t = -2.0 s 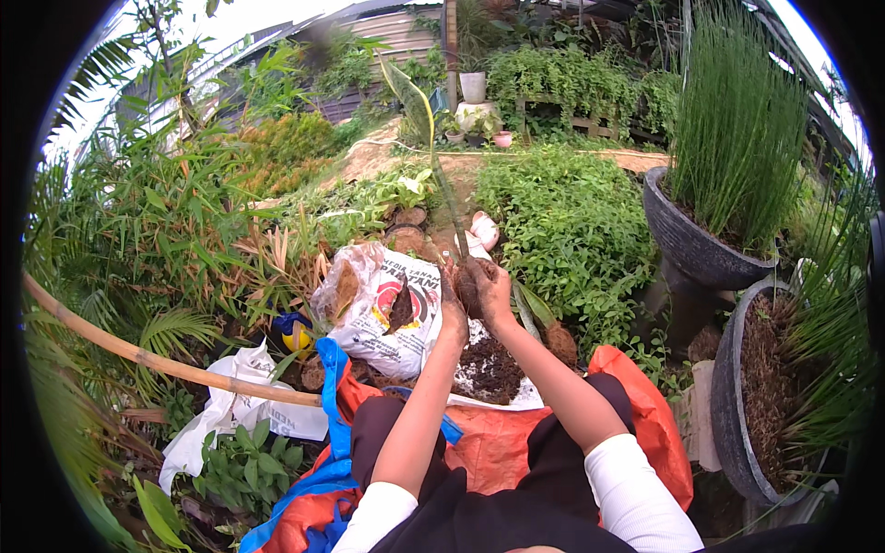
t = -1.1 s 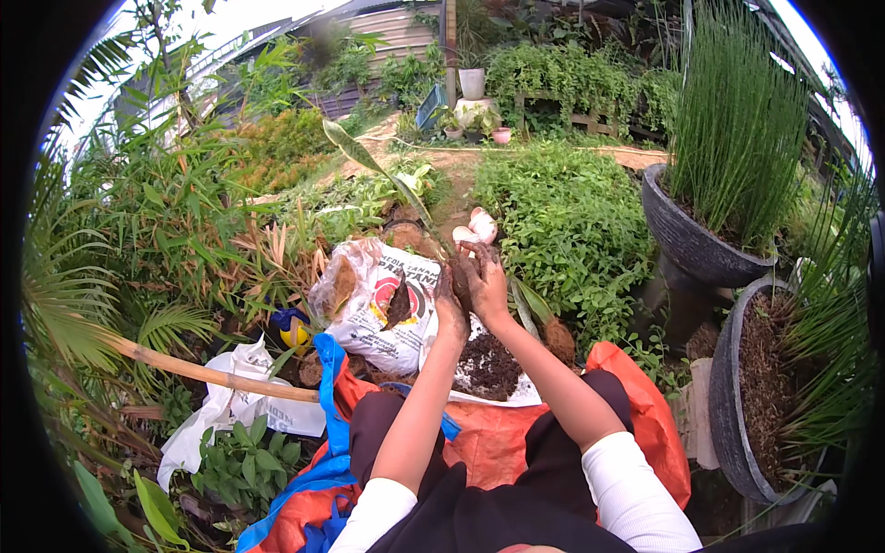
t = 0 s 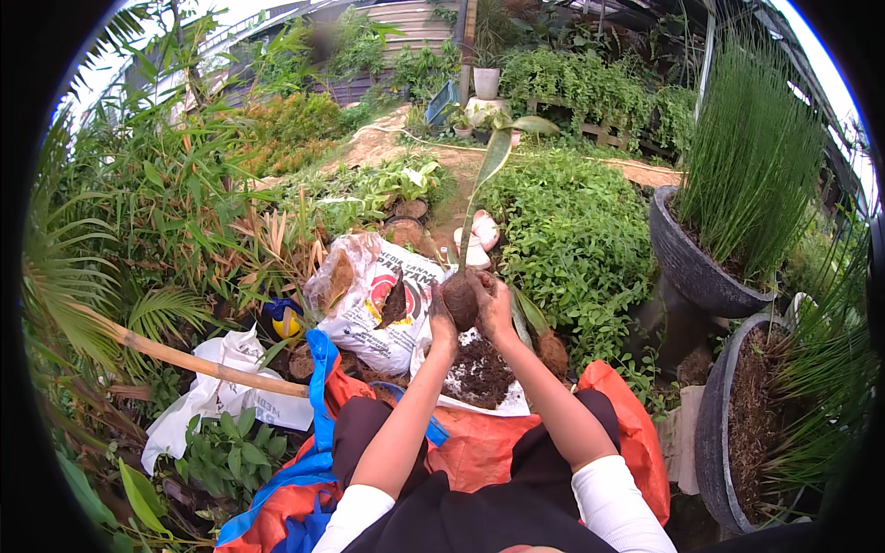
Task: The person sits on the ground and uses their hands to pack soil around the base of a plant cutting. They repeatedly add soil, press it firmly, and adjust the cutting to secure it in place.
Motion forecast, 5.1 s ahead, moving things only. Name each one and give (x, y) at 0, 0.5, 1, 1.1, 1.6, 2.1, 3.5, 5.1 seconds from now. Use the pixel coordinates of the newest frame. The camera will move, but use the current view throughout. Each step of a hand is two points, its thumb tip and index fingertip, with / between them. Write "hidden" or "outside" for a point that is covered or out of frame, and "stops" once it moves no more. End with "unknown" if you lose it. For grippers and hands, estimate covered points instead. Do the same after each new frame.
snake plant cutting with soil ball: (460, 296) (469, 301) (460, 304) (468, 296) (495, 280) (490, 301) (449, 331) (402, 276)
left hand: (433, 284)/(455, 282) (443, 289)/(452, 285) (441, 294)/(466, 280) (444, 289)/(469, 276) (474, 290)/(478, 277) (502, 318)/(494, 276) (430, 284)/(458, 295) (379, 273)/(396, 258)
right hand: (468, 275)/(469, 276) (472, 278)/(466, 280) (461, 277)/(461, 278) (475, 266)/(473, 268) (512, 250)/(505, 252) (498, 268)/(481, 258) (445, 306)/(440, 308) (390, 281)/(397, 266)

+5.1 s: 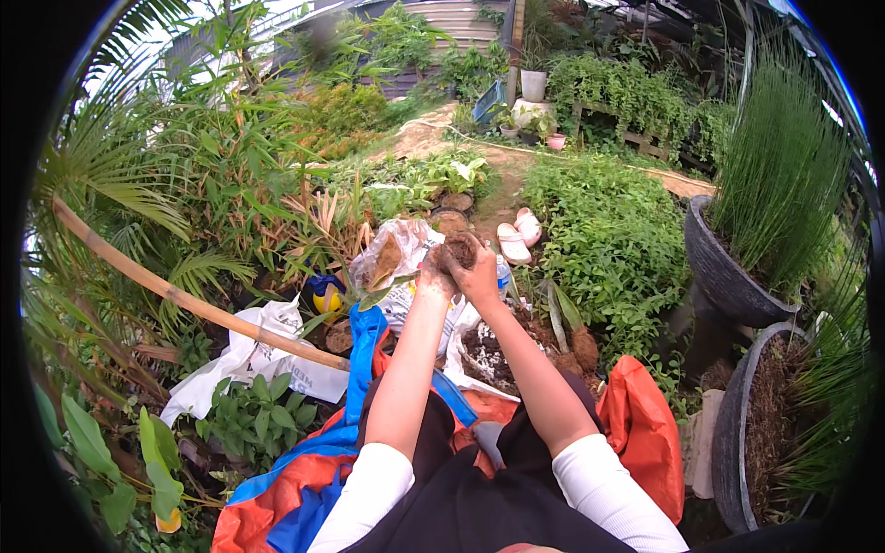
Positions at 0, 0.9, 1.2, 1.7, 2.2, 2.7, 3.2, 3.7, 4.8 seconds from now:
snake plant cutting with soil ball: (455, 254) (398, 289) (400, 298) (412, 298) (449, 312) (446, 315) stops
left hand: (431, 251)/(448, 239) (383, 278)/(389, 274) (387, 290)/(392, 285) (399, 289)/(403, 284) (436, 301)/(438, 298) (432, 306)/(434, 300) (427, 303)/(437, 301) (432, 307)/(438, 303) (431, 309)/(437, 304)
right hand: (446, 255)/(453, 243) (433, 308)/(431, 300) (434, 317)/(434, 314) (464, 292)/(459, 292) (494, 351)/(497, 350) (492, 353)/(490, 346) (492, 356)/(499, 343) (498, 345)/(498, 340) (498, 358)/(487, 354)

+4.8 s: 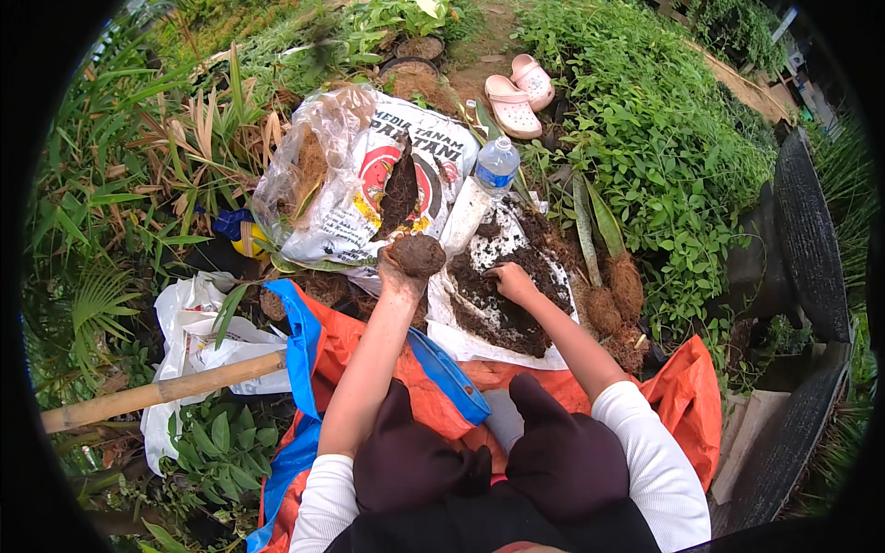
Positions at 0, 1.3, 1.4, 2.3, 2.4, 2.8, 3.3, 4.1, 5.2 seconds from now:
snake plant cutting with soil ball: (416, 256) (412, 249) (410, 248) (479, 161) (475, 178) (480, 193) (482, 195) (478, 193) (508, 178)
left hand: (395, 241)/(403, 231) (388, 237)/(393, 227) (386, 236)/(391, 226) (471, 155)/(480, 126) (454, 159)/(476, 136) (472, 171)/(484, 141) (449, 168)/(470, 140) (412, 159)/(467, 149) (473, 146)/(465, 124)
right hand: (501, 287)/(484, 280) (494, 289)/(486, 280) (495, 285)/(488, 276) (600, 125)/(584, 107) (550, 157)/(536, 142) (502, 167)/(500, 156) (531, 148)/(477, 167) (524, 178)/(508, 172) (581, 152)/(517, 132)

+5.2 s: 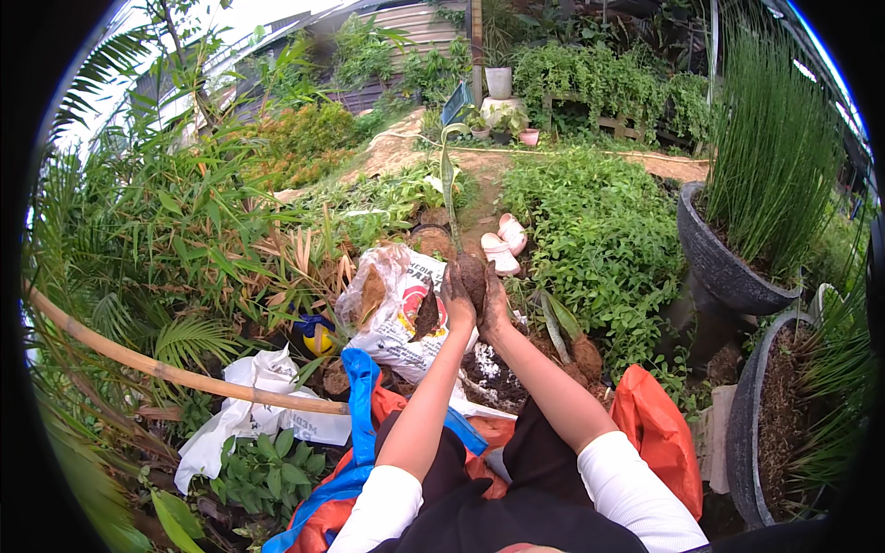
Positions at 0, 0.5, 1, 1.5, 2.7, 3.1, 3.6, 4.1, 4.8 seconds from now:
snake plant cutting with soil ball: (469, 279) (472, 277) (491, 274) (493, 277) (468, 290) (476, 291) (460, 293) (498, 278) (495, 287)
left hand: (452, 266)/(452, 261) (457, 271)/(459, 260) (501, 290)/(482, 255) (497, 294)/(488, 255) (448, 284)/(461, 276) (445, 291)/(473, 271) (436, 288)/(452, 275) (510, 294)/(484, 256) (504, 290)/(497, 272)
right hand: (492, 262)/(472, 261) (485, 259)/(467, 263) (511, 252)/(488, 247) (513, 249)/(491, 243) (465, 270)/(468, 267) (478, 265)/(482, 259) (461, 273)/(466, 270) (514, 255)/(500, 252) (511, 261)/(497, 260)

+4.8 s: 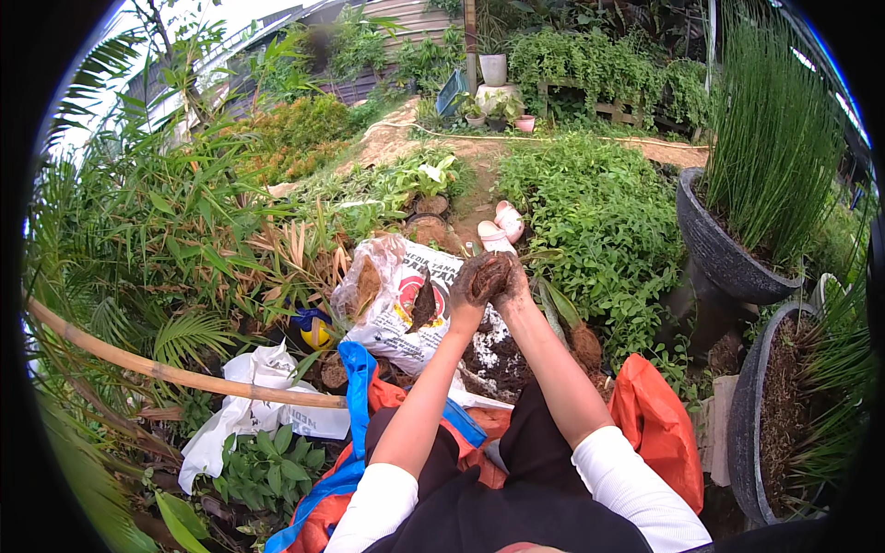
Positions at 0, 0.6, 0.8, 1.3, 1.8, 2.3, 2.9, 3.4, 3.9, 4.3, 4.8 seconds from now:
snake plant cutting with soil ball: (489, 276) (485, 278) (478, 282) (466, 288) (475, 281) (465, 289) (469, 295) (472, 291) (460, 297) (484, 280) (493, 273)
left hand: (499, 280)/(491, 261) (457, 268)/(466, 251) (454, 274)/(475, 261) (452, 270)/(470, 262) (448, 278)/(476, 266) (453, 282)/(468, 266) (447, 281)/(470, 270) (450, 285)/(472, 271) (433, 290)/(453, 273) (438, 280)/(463, 270) (485, 281)/(478, 267)
right hand: (506, 249)/(491, 249) (500, 246)/(493, 246) (478, 248)/(477, 251) (460, 264)/(461, 261) (470, 256)/(473, 255) (452, 269)/(454, 271) (450, 284)/(454, 285) (454, 277)/(460, 279) (444, 290)/(449, 289) (479, 255)/(482, 257) (501, 244)/(501, 245)

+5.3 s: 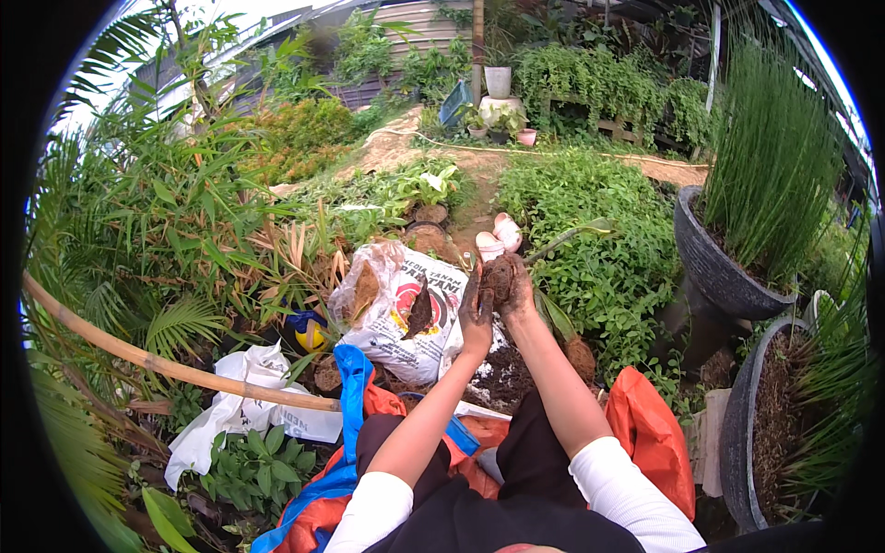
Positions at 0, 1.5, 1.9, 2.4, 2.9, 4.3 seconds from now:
snake plant cutting with soil ball: (498, 281) (478, 287) (485, 288) (479, 291) (473, 293) (469, 301)
left hand: (489, 291)/(480, 269) (463, 276)/(472, 265) (456, 279)/(463, 265) (468, 278)/(474, 271) (451, 279)/(467, 271) (454, 284)/(474, 274)
right hand: (506, 253)/(499, 252) (476, 261)/(478, 264) (487, 261)/(488, 263) (476, 260)/(472, 259) (475, 270)/(474, 271) (459, 279)/(461, 282)

